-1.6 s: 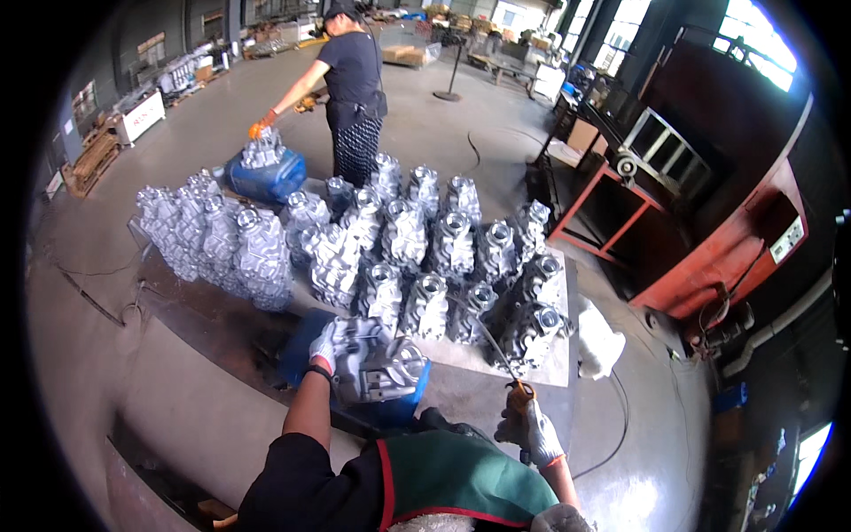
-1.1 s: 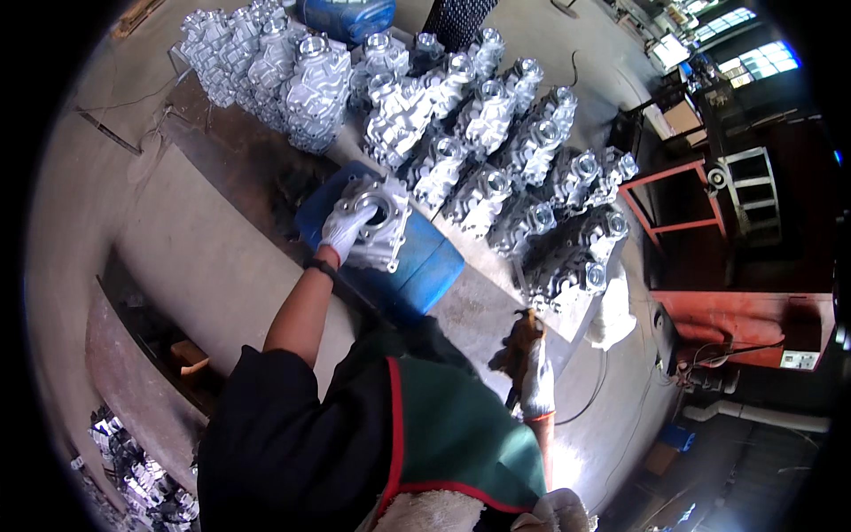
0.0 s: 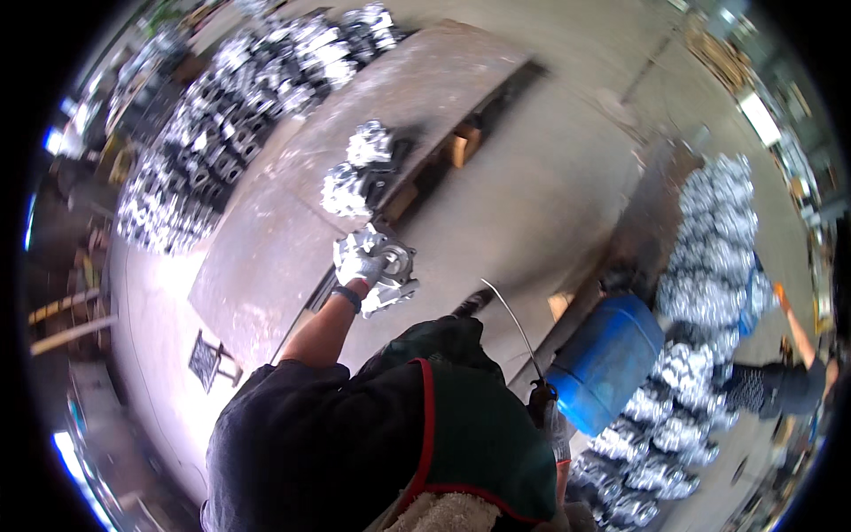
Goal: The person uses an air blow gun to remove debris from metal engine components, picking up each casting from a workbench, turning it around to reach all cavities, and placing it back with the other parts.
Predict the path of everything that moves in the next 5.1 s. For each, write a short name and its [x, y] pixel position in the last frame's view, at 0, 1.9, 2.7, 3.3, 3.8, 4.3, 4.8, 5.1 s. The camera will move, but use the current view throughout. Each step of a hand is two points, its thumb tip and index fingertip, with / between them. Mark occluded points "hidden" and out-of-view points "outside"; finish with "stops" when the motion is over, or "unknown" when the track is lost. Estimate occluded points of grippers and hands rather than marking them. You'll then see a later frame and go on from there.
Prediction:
orange air blow gun with long nozzle: [543, 403] [406, 377] [442, 465] [480, 494] [428, 478] [371, 384] [450, 496] [488, 488]
silver metal engine casting: [375, 270] [345, 192] hidden hidden hidden hidden hidden hidden
silver metal engine casting: [557, 518] [557, 518] [557, 518] [557, 518] [557, 518] [551, 499] [592, 471] [611, 397]
left hand: [381, 258]/[370, 249] [346, 183]/[351, 190] [496, 241]/[492, 243] [604, 359]/[606, 356] [571, 508]/[576, 499] [557, 500]/[558, 492] [603, 461]/[605, 460] [618, 391]/[618, 392]
right hand: [541, 399]/[532, 398] [408, 378]/[399, 381] [451, 478]/[443, 457] [485, 501]/[483, 484] [435, 480]/[435, 461] [385, 389]/[378, 365] [446, 510]/[456, 484] [484, 505]/[495, 481]

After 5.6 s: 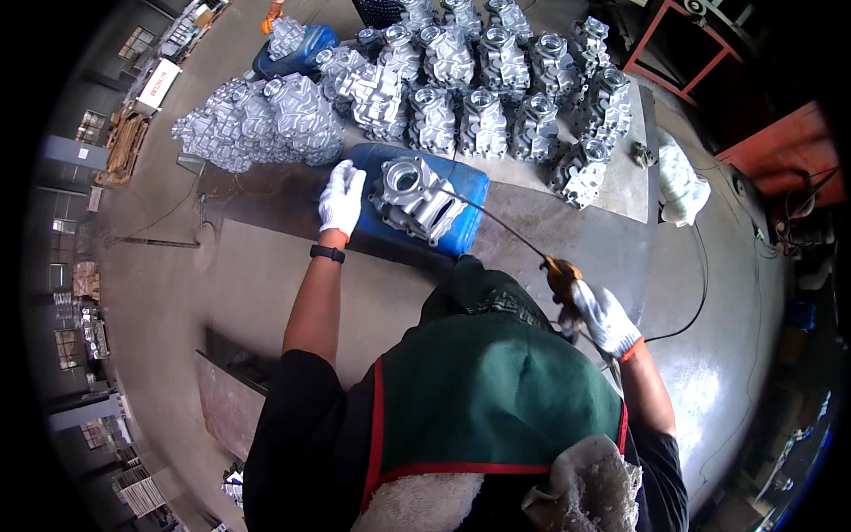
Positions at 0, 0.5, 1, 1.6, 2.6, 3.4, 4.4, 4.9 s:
orange air blow gun with long nozzle: [565, 282] [567, 288] [545, 287] [535, 282] [540, 287] [533, 305] [530, 304] [524, 302]
silver metal engine casting: [416, 199] [428, 198] [435, 198] stops
left hand: [364, 175]/[350, 164] [427, 183]/[413, 177] stops
right hand: [573, 284]/[562, 304] [578, 282]/[552, 304] [561, 278]/[537, 289] [549, 272]/[527, 282] [553, 280]/[532, 296] [548, 296]/[527, 314] [544, 296]/[524, 315] [536, 293]/[518, 318]

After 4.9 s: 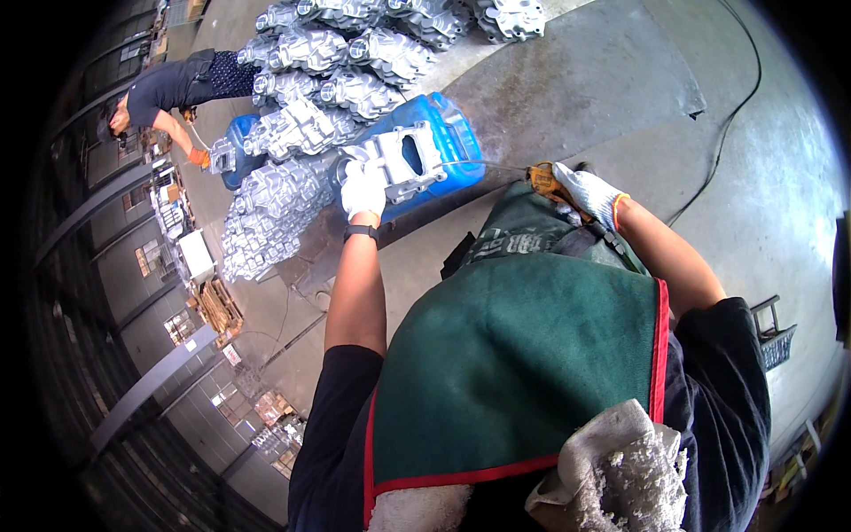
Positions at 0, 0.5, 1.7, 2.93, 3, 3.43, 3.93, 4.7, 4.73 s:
orange air blow gun with long nozzle: [547, 182] [537, 158] [560, 167] [530, 165] [527, 172] [550, 178] [544, 172] stops
right hand: [551, 163]/[554, 202] [544, 141]/[548, 181] [572, 154]/[557, 181] [536, 153]/[540, 190] [536, 153]/[541, 191] [554, 159]/[554, 192] [548, 159]/[545, 190] stops

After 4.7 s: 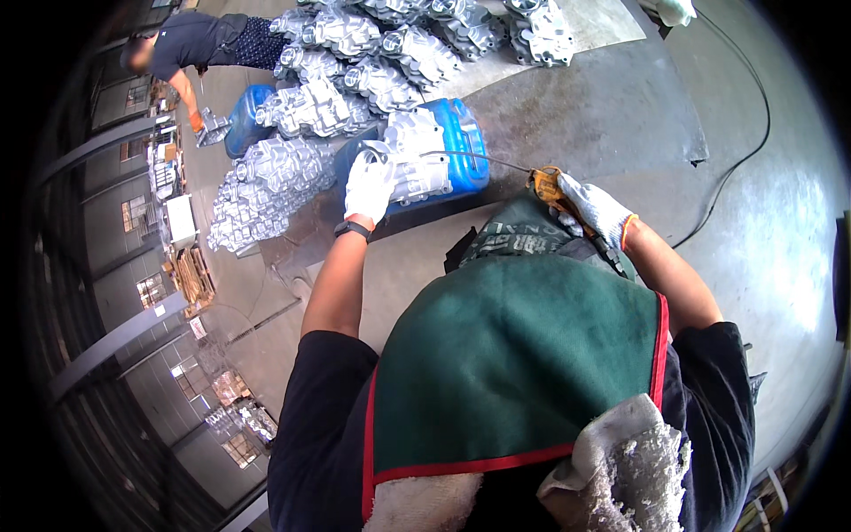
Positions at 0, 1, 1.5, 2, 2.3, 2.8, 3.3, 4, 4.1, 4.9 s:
orange air blow gun with long nozzle: [549, 188] [534, 182] [531, 181] [525, 183] [525, 183] [531, 178] stops
right hand: [555, 175]/[552, 207] [541, 167]/[528, 189] [537, 167]/[523, 188] [532, 169]/[520, 193] [531, 167]/[526, 198] [538, 167]/[540, 205] stops

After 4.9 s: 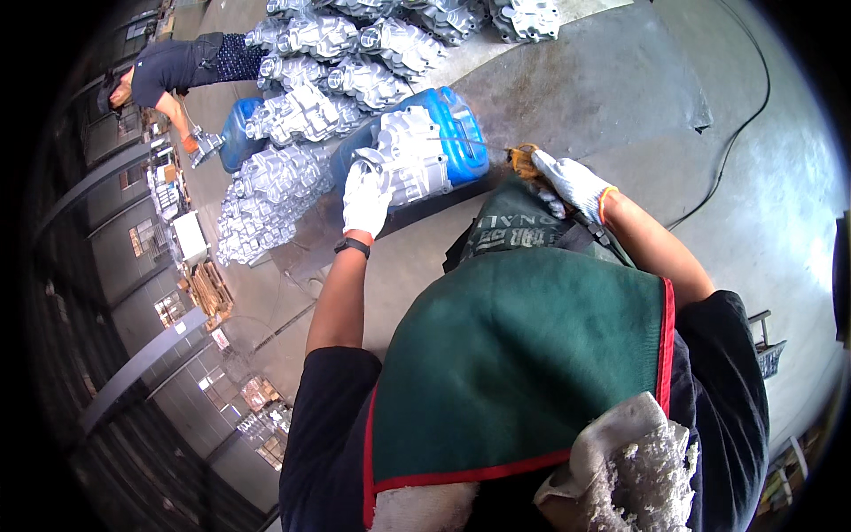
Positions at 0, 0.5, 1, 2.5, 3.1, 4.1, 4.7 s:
orange air blow gun with long nozzle: [527, 164] [657, 132] [603, 148] [441, 90] [500, 103] [523, 105] [559, 120]
left hand: [388, 193]/[371, 170] [376, 183]/[351, 165] [387, 167]/[371, 147] [357, 164]/[356, 171] [353, 163]/[371, 174] [343, 177]/[366, 185] [344, 177]/[368, 187]
right hand: [535, 152]/[540, 192] [650, 142]/[662, 156] [604, 139]/[588, 140] [443, 97]/[476, 106] [484, 81]/[500, 106] [510, 75]/[515, 116] [550, 89]/[548, 122]

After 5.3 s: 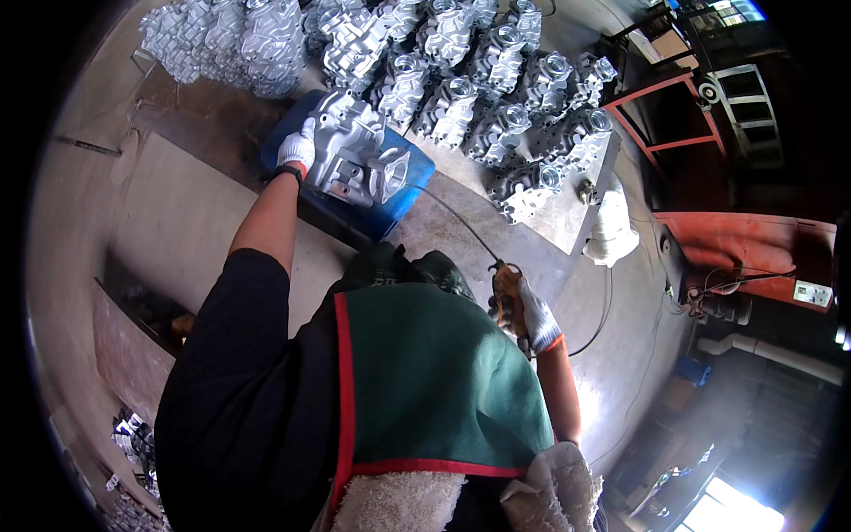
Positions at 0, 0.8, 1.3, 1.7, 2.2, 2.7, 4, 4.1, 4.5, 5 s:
orange air blow gun with long nozzle: [507, 289] [499, 303] [505, 287] [500, 289] [507, 307] [499, 283] [505, 271] [506, 264] [510, 281] [487, 309]
silver metal engine casting: [354, 150] [361, 150] [357, 150] [356, 151] [354, 150] [354, 149] [371, 164] [380, 154] [394, 145] [409, 150]
left hand: [312, 118]/[303, 141] [316, 116]/[306, 140] [314, 116]/[306, 141] [314, 116]/[306, 141] [311, 116]/[303, 141] [311, 117]/[301, 142] [329, 188]/[333, 173] [334, 164]/[339, 158] [405, 132]/[395, 126] [423, 138]/[410, 128]
right hand: [523, 277]/[492, 285] [516, 291]/[490, 296] [527, 279]/[493, 284] [518, 282]/[489, 296] [519, 302]/[501, 324] [517, 277]/[487, 295] [519, 277]/[491, 270] [523, 264]/[493, 259] [527, 282]/[494, 288] [501, 305]/[479, 312]

